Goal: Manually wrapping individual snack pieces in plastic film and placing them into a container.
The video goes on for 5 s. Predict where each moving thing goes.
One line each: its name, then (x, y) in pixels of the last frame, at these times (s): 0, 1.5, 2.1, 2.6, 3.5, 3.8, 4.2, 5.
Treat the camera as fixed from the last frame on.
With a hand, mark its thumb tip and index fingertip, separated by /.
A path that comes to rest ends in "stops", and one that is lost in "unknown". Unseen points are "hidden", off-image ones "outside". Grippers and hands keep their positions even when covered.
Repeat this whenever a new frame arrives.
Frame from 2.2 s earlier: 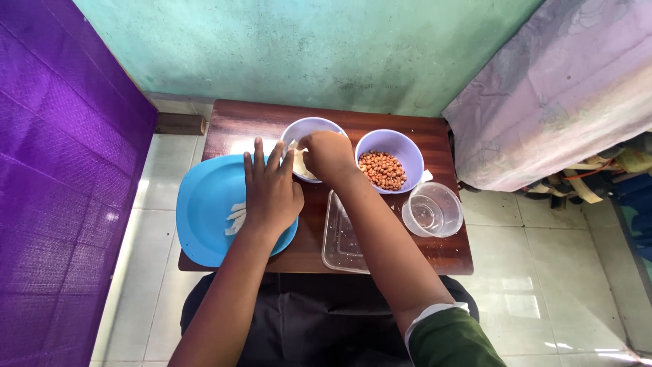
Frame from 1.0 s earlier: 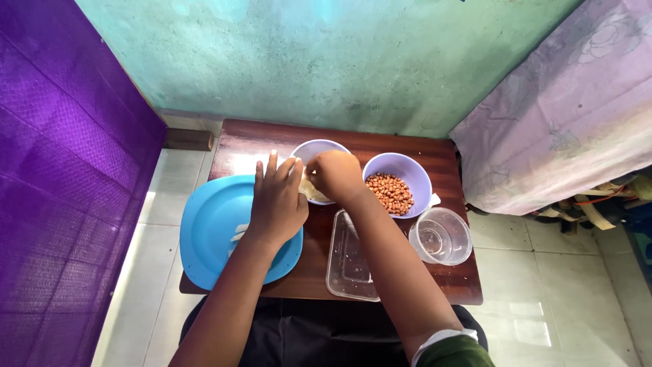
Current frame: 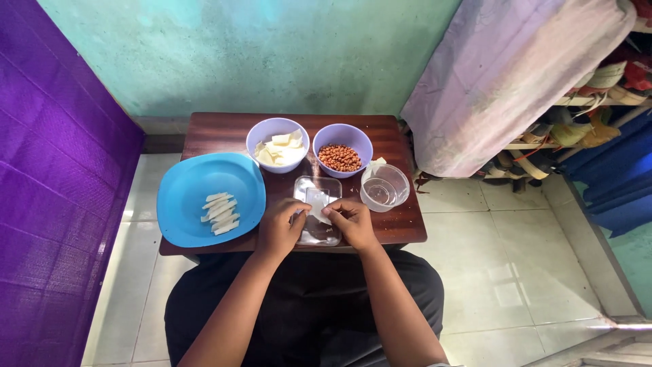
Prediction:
left hand: (304, 213)/(311, 208) (310, 215)/(309, 211) (313, 215)/(307, 213) (313, 215)/(311, 215) (311, 220)/(308, 220) stops
right hand: (325, 214)/(325, 214) (322, 220)/(319, 204) stops

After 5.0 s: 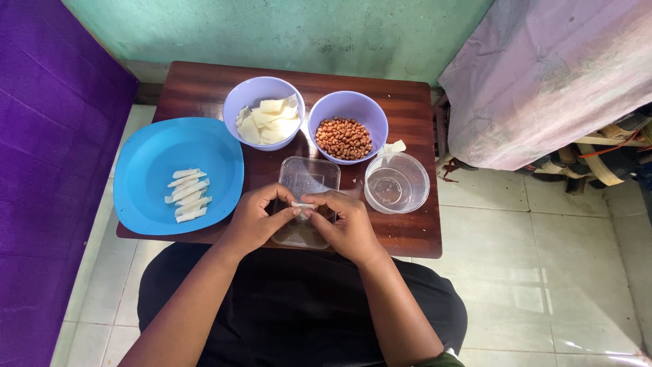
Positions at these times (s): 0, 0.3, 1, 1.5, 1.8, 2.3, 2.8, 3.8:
right hand: (306, 214)/(301, 200) (306, 215)/(301, 201) (306, 214)/(305, 211) (299, 214)/(301, 210) (304, 215)/(304, 191) (301, 216)/(297, 191) (293, 218)/(292, 193) (299, 207)/(300, 206)

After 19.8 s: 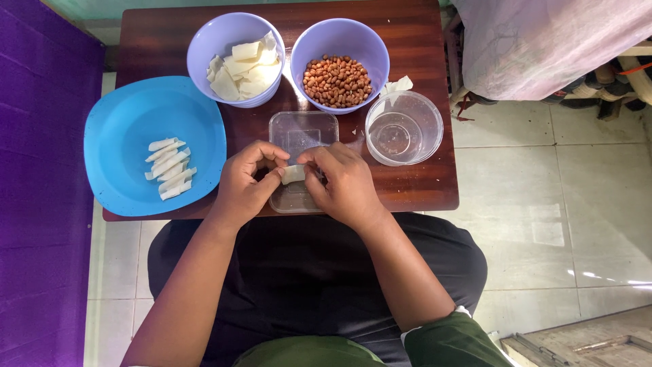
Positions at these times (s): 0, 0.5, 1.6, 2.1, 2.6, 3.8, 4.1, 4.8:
thin white wrapper sheet: (292, 174) (286, 171) (278, 171) stops
right hand: (308, 169)/(304, 164) (305, 171)/(302, 162) (301, 174)/(301, 162) (294, 177)/(302, 180) (299, 171)/(302, 171) stops

